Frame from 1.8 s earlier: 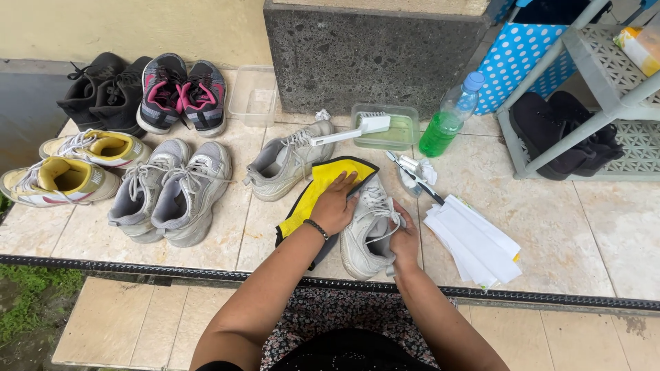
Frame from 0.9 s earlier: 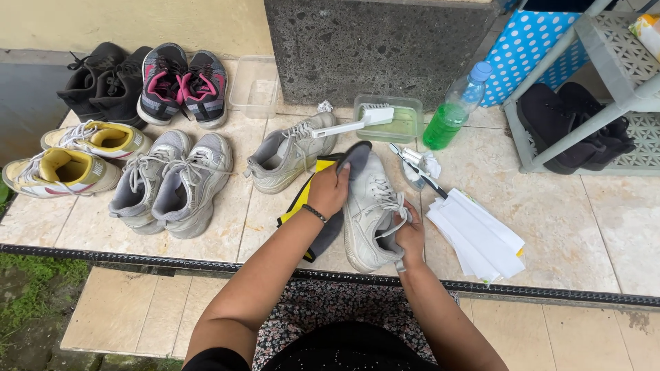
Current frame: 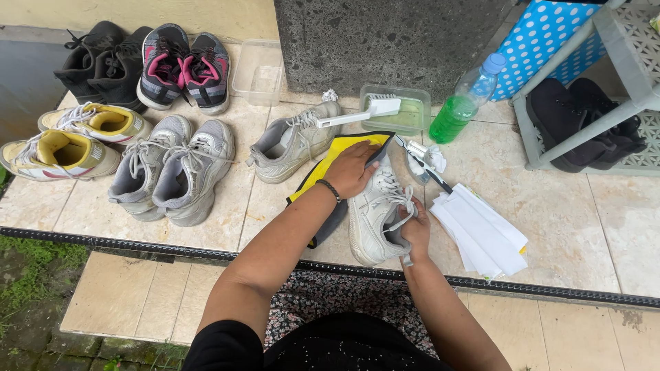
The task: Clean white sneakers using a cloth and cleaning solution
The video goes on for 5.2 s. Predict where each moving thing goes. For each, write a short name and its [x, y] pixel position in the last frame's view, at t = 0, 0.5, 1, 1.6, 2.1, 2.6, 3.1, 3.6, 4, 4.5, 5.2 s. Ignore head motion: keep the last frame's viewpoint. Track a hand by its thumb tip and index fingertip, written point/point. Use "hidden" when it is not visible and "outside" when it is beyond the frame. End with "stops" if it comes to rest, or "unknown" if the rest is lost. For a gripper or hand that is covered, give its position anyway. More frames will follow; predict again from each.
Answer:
white sneaker: [377, 212] [373, 211] [372, 206] [380, 204] [374, 204] [380, 197] [381, 193] [374, 186] [373, 186] [370, 204] [371, 202]
yellow and gray cloth: [335, 175] [330, 182] [322, 190] [328, 214] [329, 214] [326, 235] [331, 230] [336, 239] [334, 239] [316, 227] [326, 231]
left hand: [379, 162]/[379, 152] [366, 166]/[367, 155] [358, 193]/[356, 187] [366, 198]/[361, 182] [337, 181]/[341, 173] [362, 237]/[370, 220] [392, 269]/[380, 212] [365, 258]/[379, 236] [369, 254]/[371, 228] [333, 220]/[326, 202] [371, 249]/[351, 211]

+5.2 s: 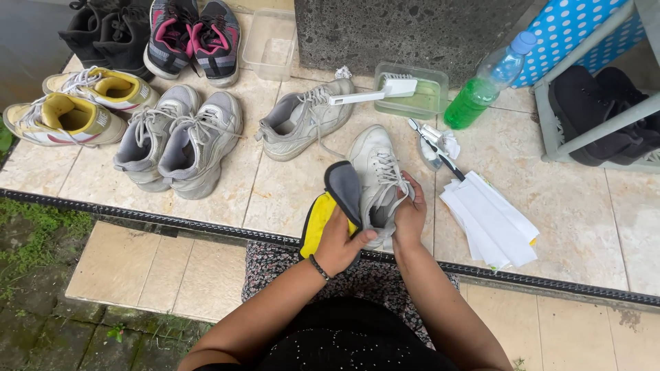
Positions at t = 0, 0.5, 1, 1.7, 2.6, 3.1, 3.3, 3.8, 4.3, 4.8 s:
white sneaker: [378, 185] [376, 187] [378, 191] [376, 194] [374, 196] [373, 194] [372, 180] [373, 195] [370, 198] [355, 194]
yellow and gray cloth: [332, 211] [333, 201] [341, 221] [336, 209] [337, 211] [336, 207] [336, 216] [341, 207] [341, 230] [400, 237]
left hand: [377, 232]/[359, 192] [341, 172]/[336, 159] [340, 180]/[342, 180] [342, 160]/[334, 153] [370, 177]/[361, 166] [367, 180]/[355, 162] [382, 220]/[377, 198] [367, 154]/[355, 136] [351, 197]/[362, 199] [404, 225]/[420, 248]
right hand: [401, 188]/[405, 173] [397, 188]/[401, 171] [394, 190]/[397, 171] [393, 193]/[398, 174] [396, 191]/[400, 174] [395, 189]/[400, 172] [399, 190]/[402, 173] [395, 188]/[399, 170] [384, 194]/[392, 166] [399, 253]/[405, 219]

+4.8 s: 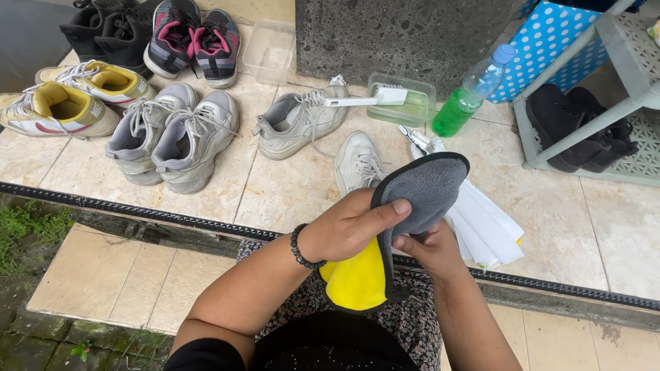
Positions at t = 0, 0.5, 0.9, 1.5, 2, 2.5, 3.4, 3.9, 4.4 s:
white sneaker: [359, 167] [364, 178] [364, 188] [365, 191] [355, 191] [357, 183] [365, 179] [354, 178] [360, 162]
yellow and gray cloth: [397, 222] [467, 182] [399, 191] [453, 178] [399, 198] [382, 206] [375, 212] [372, 206] [345, 207]
left hand: [406, 195]/[421, 218] [394, 248]/[382, 195] [357, 234]/[359, 182] [322, 225]/[333, 190] [335, 203]/[323, 197] [343, 187]/[330, 184] [343, 180]/[329, 182] [336, 168]/[323, 174] [326, 156]/[315, 163]
right hand: [394, 245]/[399, 212] [505, 173]/[509, 161] [377, 161]/[377, 143] [495, 163]/[480, 165] [407, 183]/[402, 175] [364, 223]/[370, 236] [361, 217]/[357, 198] [380, 198]/[371, 188] [371, 203]/[352, 192]

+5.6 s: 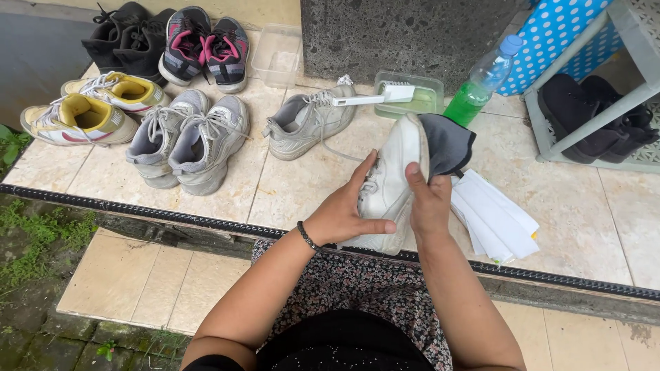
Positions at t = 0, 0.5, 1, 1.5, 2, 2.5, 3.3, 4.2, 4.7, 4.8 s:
white sneaker: [392, 185] [382, 175] [375, 180] [357, 171] [346, 186] [364, 182] [345, 186] [352, 178] [338, 177] [335, 178]
yellow and gray cloth: [447, 144] [430, 150] [419, 185] [395, 158] [386, 169] [407, 168] [375, 176] [396, 202] [405, 212] [406, 203]
left hand: [400, 229]/[375, 150] [399, 207]/[384, 139] [381, 202]/[369, 134] [368, 198]/[345, 132] [378, 208]/[354, 149] [381, 220]/[355, 154] [371, 214]/[341, 157] [357, 208]/[322, 143] [326, 200]/[297, 136] [320, 198]/[293, 134]
right hand: [405, 165]/[417, 145] [422, 191]/[406, 170] [405, 173]/[410, 167] [390, 183]/[384, 160] [378, 177]/[392, 141] [415, 153]/[414, 162] [370, 173]/[376, 171] [394, 174]/[394, 173] [398, 185]/[400, 184] [417, 174]/[414, 176]

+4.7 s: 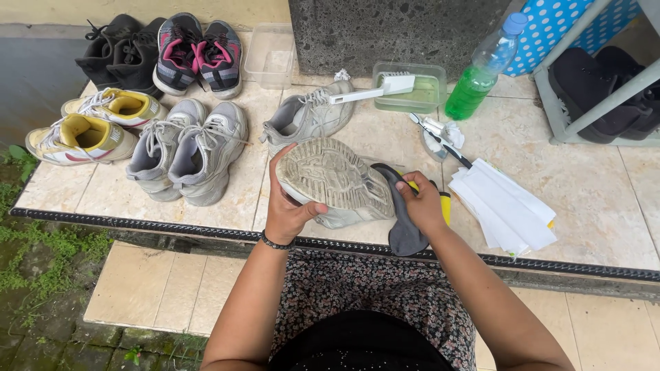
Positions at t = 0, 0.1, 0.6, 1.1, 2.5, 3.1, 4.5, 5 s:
white sneaker: [333, 182] [330, 184] [360, 198] [345, 183] [349, 194] [343, 174] [317, 164] [325, 173]
yellow and gray cloth: [408, 209] [409, 200] [389, 188] [391, 181] [357, 146] [388, 171] [404, 170] [408, 194]
left hand: [322, 208]/[289, 143] [315, 206]/[284, 141] [363, 236]/[345, 161] [338, 213]/[303, 143] [351, 160]/[336, 124] [327, 147]/[315, 116] [324, 154]/[247, 137] [306, 166]/[268, 146]
right hand: [400, 181]/[401, 180] [418, 170]/[415, 172] [395, 156]/[387, 154] [397, 166]/[389, 165] [360, 142]/[358, 132] [403, 163]/[405, 162] [390, 192]/[394, 178] [415, 186]/[410, 171]

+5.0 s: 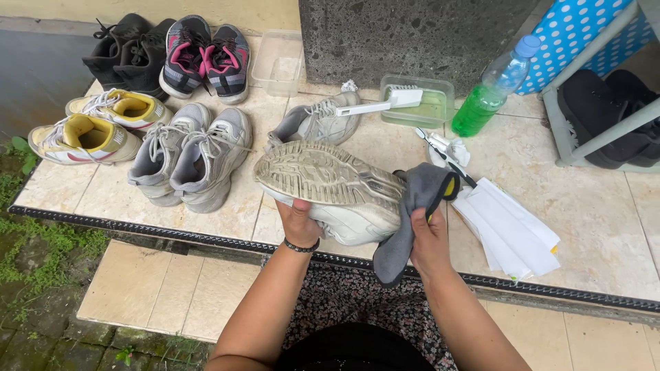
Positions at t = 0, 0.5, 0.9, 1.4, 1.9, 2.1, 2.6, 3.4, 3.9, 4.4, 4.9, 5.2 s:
white sneaker: [330, 191] [337, 194] [364, 216] [387, 223] [391, 228] [383, 231] [379, 209] [366, 197] [366, 203] [367, 207] [353, 201] [371, 205]
yellow and gray cloth: [412, 214] [420, 228] [437, 209] [435, 200] [431, 200] [427, 198] [455, 182] [399, 203] [393, 202] [423, 208] [403, 229] [415, 192]
left hand: [312, 184]/[274, 159] [280, 181]/[287, 144] [351, 214]/[339, 145] [415, 239]/[394, 161] [421, 230]/[404, 157] [417, 212]/[399, 155] [399, 187]/[376, 134] [343, 142]/[343, 134] [345, 148]/[345, 139] [337, 151]/[342, 141] [312, 151]/[317, 141] [342, 151]/[343, 140]
right hand: [420, 206]/[416, 191] [450, 189]/[427, 189] [466, 174]/[449, 162] [439, 188]/[427, 177] [414, 197]/[428, 176] [413, 195]/[423, 188] [463, 147]/[477, 145] [409, 215]/[388, 194] [397, 212]/[375, 185] [431, 187]/[423, 169] [427, 252]/[409, 233] [412, 191]/[406, 191]

